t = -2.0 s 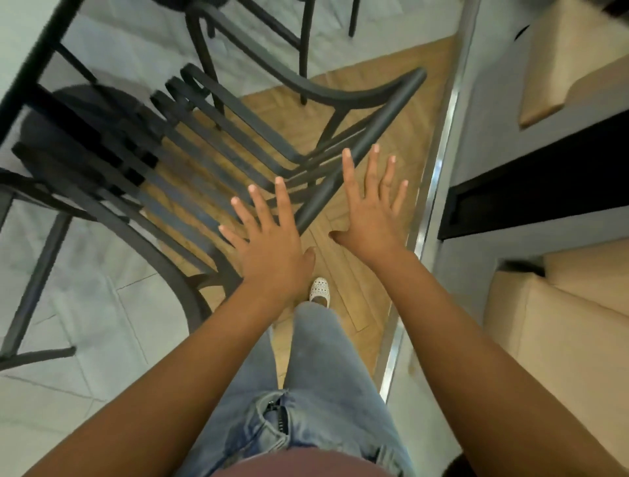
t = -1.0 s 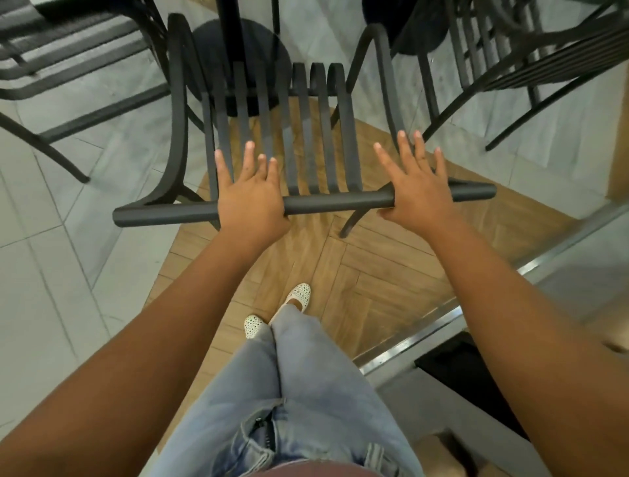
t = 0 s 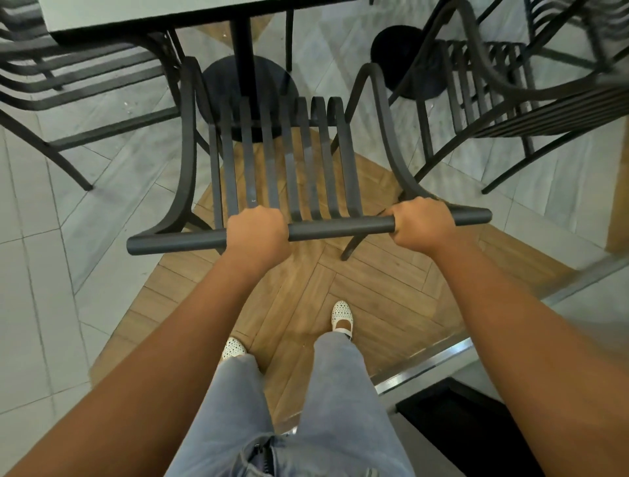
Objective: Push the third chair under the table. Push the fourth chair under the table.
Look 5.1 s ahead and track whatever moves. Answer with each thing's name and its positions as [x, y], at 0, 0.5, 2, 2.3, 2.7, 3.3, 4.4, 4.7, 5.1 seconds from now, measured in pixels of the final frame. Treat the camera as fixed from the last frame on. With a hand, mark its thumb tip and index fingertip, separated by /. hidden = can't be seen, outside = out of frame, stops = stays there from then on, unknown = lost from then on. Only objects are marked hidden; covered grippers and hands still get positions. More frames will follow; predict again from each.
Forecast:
dark gray slatted armchair: [290, 182] [334, 172] [309, 102] [299, 92] [298, 88] [299, 89] [242, 124] stops
left hand: [276, 234]/[272, 234] [365, 218]/[362, 217] [315, 126]/[310, 125] [307, 113]/[297, 111] [302, 106]/[291, 104] [307, 105]/[296, 94] [452, 98]/[454, 39] [527, 125]/[541, 79] [626, 126]/outside
right hand: [391, 223]/[381, 218] [457, 188]/[438, 185] [413, 94]/[405, 94] [400, 82]/[393, 81] [395, 77]/[388, 74] [390, 80]/[386, 70] [464, 121]/[483, 69] [504, 139]/[533, 104] [566, 151]/[584, 132]

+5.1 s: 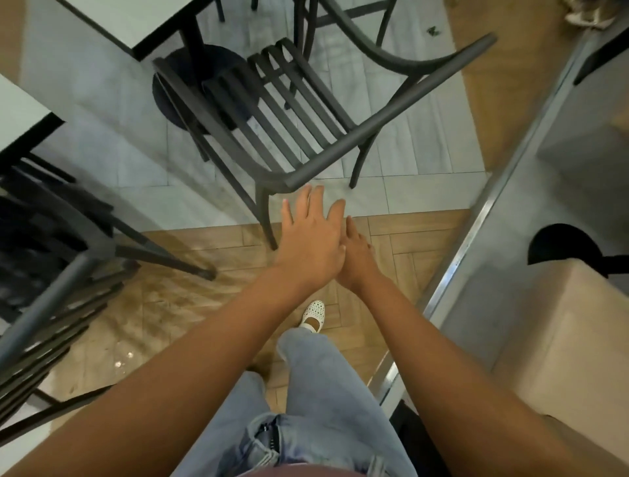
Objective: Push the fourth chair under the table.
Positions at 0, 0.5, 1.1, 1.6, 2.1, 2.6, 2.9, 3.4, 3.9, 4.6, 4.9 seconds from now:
dark gray slatted armchair: [295, 123] [295, 123] [295, 123] [295, 123] [306, 142] [316, 124] [306, 111] [289, 98] [270, 92] [260, 88] [267, 96]
left hand: [344, 236]/[341, 191] [384, 171]/[381, 126] [389, 138]/[352, 79] [362, 132]/[331, 89] [380, 129]/[348, 108] [413, 89]/[391, 91] [393, 79]/[382, 82] [364, 58]/[353, 52] [336, 47]/[330, 45] [345, 42]/[320, 30] outside
right hand: [325, 250]/[333, 211] [392, 187]/[397, 170] [406, 124]/[418, 50] [413, 99]/[396, 41] [424, 94]/[401, 68] [444, 55]/[419, 41] [435, 32]/[413, 21] [412, 12]/[392, 6] outside outside outside

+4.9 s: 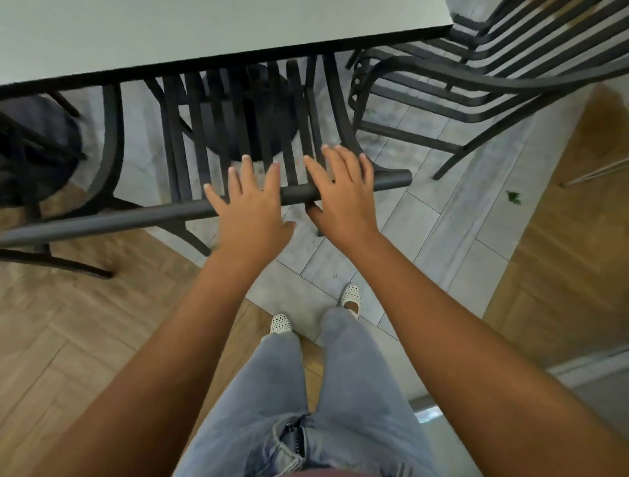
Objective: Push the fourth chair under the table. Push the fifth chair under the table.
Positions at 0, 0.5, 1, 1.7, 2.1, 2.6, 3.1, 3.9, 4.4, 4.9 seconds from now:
dark gray slatted armchair: [472, 74] [472, 74] [472, 74] [472, 74] [472, 74] [472, 74] [472, 74] [472, 74] [495, 44] [482, 24]
left hand: [296, 215]/[272, 155] [401, 271]/[408, 221] [439, 241]/[429, 204] [476, 172]/[463, 162] [542, 127]/[523, 128] [623, 28]/[595, 30] outside outside outside outside
right hand: [311, 203]/[310, 158] [407, 255]/[423, 207] [461, 238]/[470, 204] [504, 172]/[496, 168] [563, 137]/[549, 137] outside outside outside outside outside

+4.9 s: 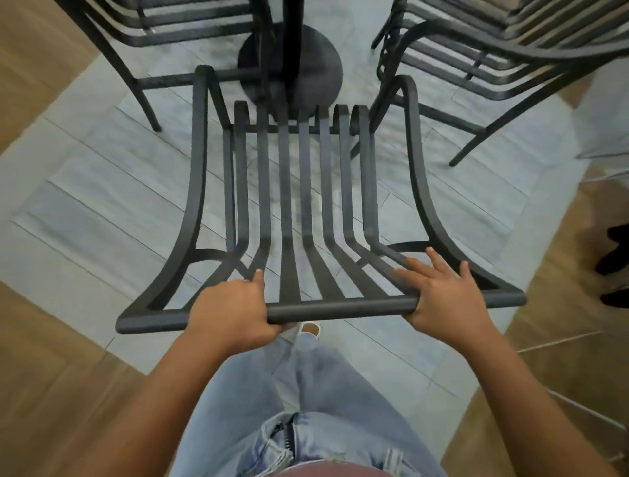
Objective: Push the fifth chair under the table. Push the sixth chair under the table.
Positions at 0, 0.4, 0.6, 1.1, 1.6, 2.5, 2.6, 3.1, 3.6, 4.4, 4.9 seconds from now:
dark gray slatted armchair: [305, 221] [317, 194] [316, 187] [319, 167] [312, 156] [319, 150] [323, 145] stops
left hand: [298, 315]/[267, 262] [345, 268]/[309, 219] [342, 258]/[306, 212] [359, 220]/[316, 192] [356, 194]/[318, 170] [401, 193]/[371, 142] [441, 175]/[411, 125] [542, 156]/[519, 109] outside/[610, 108] outside outside
right hand: [393, 304]/[390, 263] [430, 248]/[423, 210] [427, 239]/[419, 202] [440, 199]/[431, 175] [438, 174]/[427, 155] [437, 176]/[436, 139] [433, 176]/[448, 122] [505, 159]/[588, 119] [610, 179]/[613, 169] outside outside

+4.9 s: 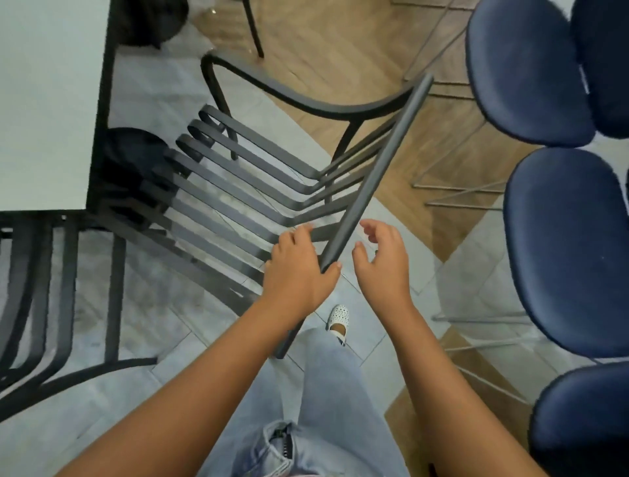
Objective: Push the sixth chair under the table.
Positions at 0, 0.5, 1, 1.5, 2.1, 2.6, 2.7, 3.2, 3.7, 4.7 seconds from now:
dark gray slatted armchair: [270, 197] [270, 197] [270, 197] [276, 203] [276, 163] [261, 124] [253, 122] [233, 110] [221, 104] [216, 96]
left hand: [341, 259]/[307, 223] [351, 247]/[305, 216] [360, 236]/[308, 206] [373, 210]/[343, 216] [375, 131]/[358, 147] [353, 63]/[334, 81] [342, 59]/[325, 76] [309, 49]/[291, 67] [292, 48]/[274, 58] [283, 53]/[258, 58]
right hand: [359, 241]/[359, 220] [376, 187]/[345, 138] [373, 172]/[333, 144] [395, 151]/[360, 151] [389, 69]/[364, 70] [356, 20]/[334, 18] [347, 19]/[324, 13] [315, 4]/[293, 1] outside outside

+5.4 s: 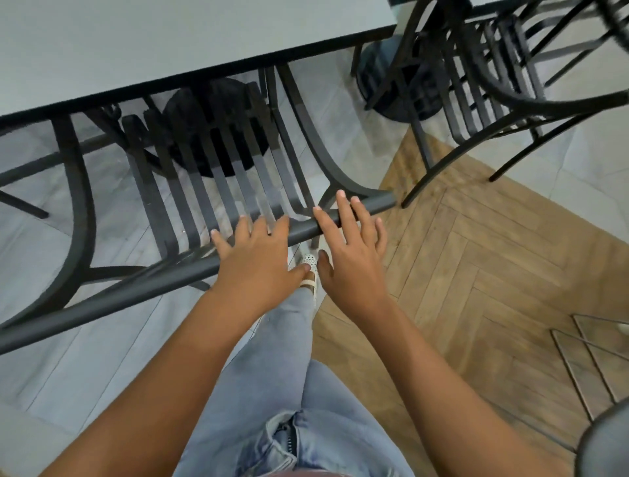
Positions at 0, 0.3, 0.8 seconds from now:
left hand: [311, 255]/[287, 205] [368, 213]/[352, 176] [381, 201]/[368, 178]
right hand: [327, 256]/[321, 209] [368, 228]/[365, 192] [377, 224]/[354, 181]

